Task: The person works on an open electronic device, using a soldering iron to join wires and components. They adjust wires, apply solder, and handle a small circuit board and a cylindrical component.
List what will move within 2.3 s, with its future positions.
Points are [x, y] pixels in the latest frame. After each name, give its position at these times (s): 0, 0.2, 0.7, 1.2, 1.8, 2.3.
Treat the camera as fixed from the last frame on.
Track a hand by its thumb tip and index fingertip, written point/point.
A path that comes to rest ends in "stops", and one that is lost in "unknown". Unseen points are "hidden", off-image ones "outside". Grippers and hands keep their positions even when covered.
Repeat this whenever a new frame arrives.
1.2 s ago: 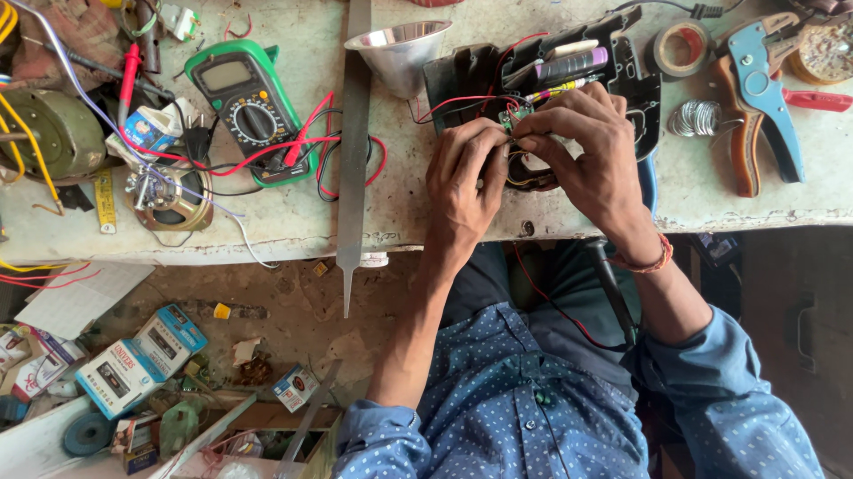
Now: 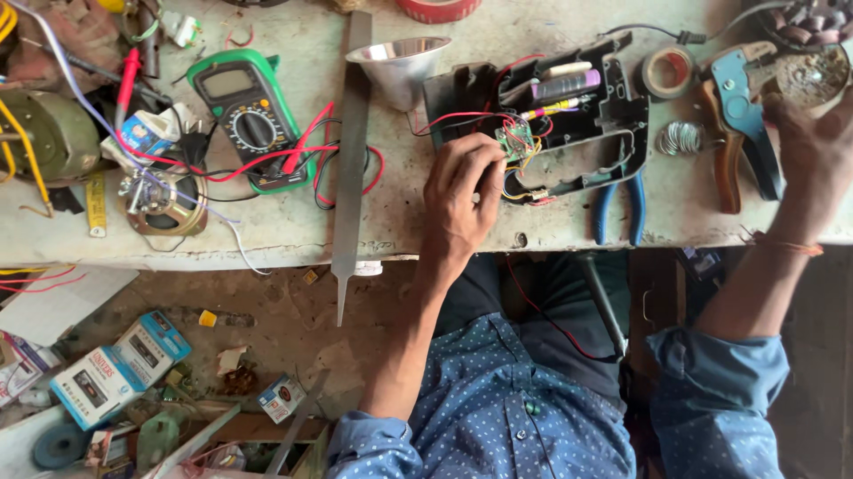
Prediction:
round tin of soldering flux: [812, 76] [812, 76] [822, 88] [547, 167] [520, 169] [517, 174]
left hand: [500, 160]/[497, 151] [496, 160]/[493, 151] [491, 157]/[486, 149] [481, 160]/[479, 149] [477, 156]/[476, 147] [482, 152]/[479, 140]
right hand: [779, 85]/[826, 60] [770, 78]/[788, 58] [790, 92]/[795, 66] [543, 220]/[603, 104] [518, 217]/[570, 113] [515, 212]/[554, 121]

